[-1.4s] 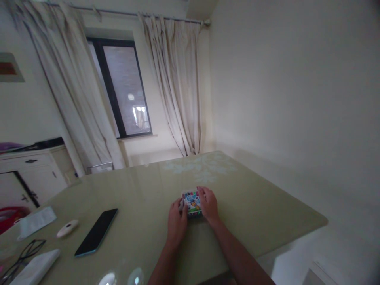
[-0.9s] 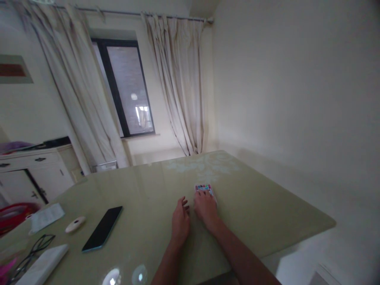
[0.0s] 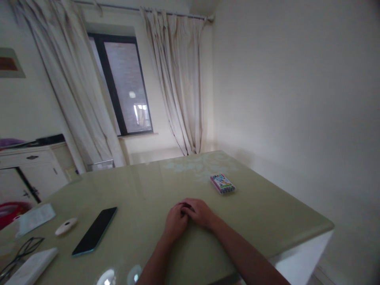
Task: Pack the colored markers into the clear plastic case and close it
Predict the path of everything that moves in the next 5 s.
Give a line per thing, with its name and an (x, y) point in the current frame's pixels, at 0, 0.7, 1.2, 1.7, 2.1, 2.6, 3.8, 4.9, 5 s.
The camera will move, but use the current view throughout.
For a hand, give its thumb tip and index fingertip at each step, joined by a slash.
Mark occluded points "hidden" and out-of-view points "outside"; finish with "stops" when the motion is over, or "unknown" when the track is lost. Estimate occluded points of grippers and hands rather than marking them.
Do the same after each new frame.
clear plastic marker case: (222, 184) (222, 184) (222, 184) (222, 184) (222, 184) (222, 184) (222, 184) (181, 199) (180, 201)
left hand: (185, 213)/(190, 206) (187, 212)/(193, 205) (187, 209)/(193, 204) (186, 210)/(193, 203) (187, 209)/(193, 206) (188, 209)/(193, 211) (183, 210)/(190, 202) (189, 212)/(182, 199) (186, 210)/(180, 198)
right hand: (181, 209)/(178, 206) (187, 207)/(183, 206) (188, 206)/(183, 206) (188, 205)/(185, 205) (187, 204)/(182, 206) (187, 205)/(181, 205) (198, 190)/(195, 190) (188, 202)/(186, 201) (188, 202)/(185, 202)

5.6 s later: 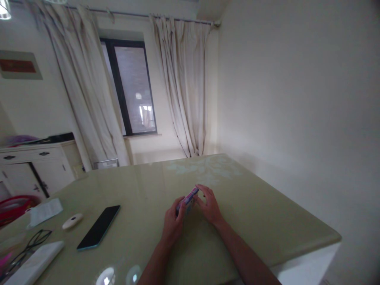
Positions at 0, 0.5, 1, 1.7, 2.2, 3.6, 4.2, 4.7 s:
clear plastic marker case: (188, 199) (190, 201) (190, 203) (190, 203) (190, 210) (201, 206) stops
pink, orange and dark markers: hidden hidden hidden hidden (195, 212) (203, 201) stops
yellow and navy markers: hidden hidden hidden hidden (204, 213) (214, 202) stops
left hand: (184, 202)/(186, 198) (181, 201)/(184, 199) (177, 199)/(181, 201) (181, 201)/(182, 200) (171, 200)/(171, 196) (197, 220)/(197, 213) (194, 220)/(202, 212) (193, 220)/(202, 212)
right hand: (196, 195)/(195, 186) (197, 194)/(197, 191) (193, 198)/(196, 196) (198, 193)/(198, 196) (207, 187)/(208, 185) (187, 196)/(185, 197) (176, 198)/(180, 199) (177, 198)/(177, 197)

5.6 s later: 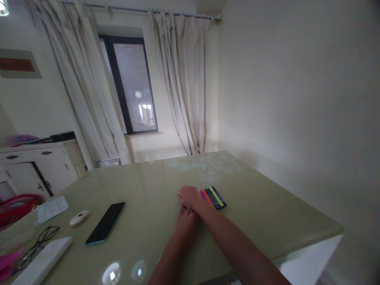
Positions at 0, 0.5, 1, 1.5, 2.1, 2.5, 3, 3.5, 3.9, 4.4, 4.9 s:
green and magenta markers: hidden hidden hidden (186, 199) (187, 199) (178, 194) (167, 198) (163, 206) (160, 212) (160, 212) (162, 202)
left hand: (197, 215)/(204, 209) (197, 215)/(204, 207) (198, 215)/(205, 208) (200, 216)/(204, 209) (189, 202)/(189, 196) (179, 198)/(181, 197) (165, 203)/(165, 205) (171, 202)/(170, 199) (195, 217)/(191, 208) (193, 212)/(190, 207) (165, 202)/(165, 199)

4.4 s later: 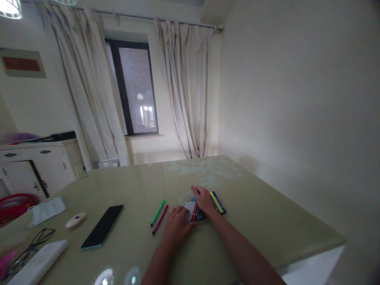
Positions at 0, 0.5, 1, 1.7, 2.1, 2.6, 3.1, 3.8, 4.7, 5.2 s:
green and magenta markers: (159, 217) (163, 206) (156, 213) stops
red and black markers: (195, 211) (195, 205) (185, 200) (168, 205) (164, 212) stops
light blue and maroon markers: (200, 215) (200, 215) (200, 215) (198, 209) (197, 206) (200, 209) (194, 203) (173, 207) (164, 216) (164, 216)
pink, orange and dark markers: (210, 202) (210, 202) (210, 202) (210, 202) (210, 202) (210, 202) (210, 202) (210, 202) (210, 202) (209, 210)
left hand: (193, 218)/(189, 212) (165, 206)/(164, 203) (178, 210)/(180, 206) (171, 212)/(170, 207) (196, 223)/(193, 213) (195, 222)/(190, 208) (184, 213)/(187, 203) (168, 213)/(165, 205) (195, 224)/(194, 214) (194, 223)/(195, 215)
right hand: (192, 186)/(196, 196) (199, 183)/(199, 193) (199, 183)/(195, 190) (189, 193)/(191, 196) (189, 189)/(191, 193) (203, 181)/(201, 191) (191, 187)/(193, 197) (195, 185)/(194, 193) (203, 188)/(203, 194) (197, 192)/(198, 196)

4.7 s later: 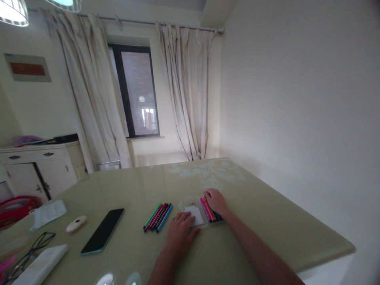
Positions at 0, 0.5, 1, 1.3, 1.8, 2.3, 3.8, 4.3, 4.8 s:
clear plastic marker case: (202, 211) (203, 213) (204, 213) (203, 213) (203, 214) (204, 214) (204, 217) stops
pink, orange and dark markers: (208, 210) (210, 215) (211, 215) (212, 215) (206, 208) (178, 204) (159, 213) stops
yellow and navy markers: (220, 208) (220, 208) (220, 208) (220, 208) (220, 208) (220, 208) (223, 221) (226, 219) (226, 219)
left hand: (196, 229)/(195, 219) (196, 228)/(196, 220) (197, 228)/(197, 220) (197, 229)/(196, 220) (197, 228)/(193, 211) (169, 218)/(173, 209) (199, 233)/(202, 227) stops
right hand: (204, 192)/(204, 198) (198, 196)/(199, 200) (199, 191)/(202, 198) (201, 188)/(207, 198) (214, 182)/(213, 193) (191, 191)/(189, 195) (205, 196)/(209, 200) (217, 187)/(223, 198) (219, 188)/(225, 199)

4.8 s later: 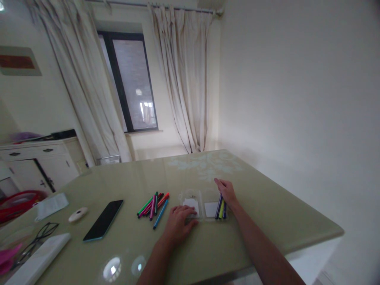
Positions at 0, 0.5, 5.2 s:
yellow and navy markers: (221, 207) (202, 203) (168, 201)
left hand: (195, 221)/(197, 213) (197, 217)/(193, 197) (166, 208)/(164, 198)
right hand: (215, 178)/(221, 189) (213, 176)/(213, 189) unknown

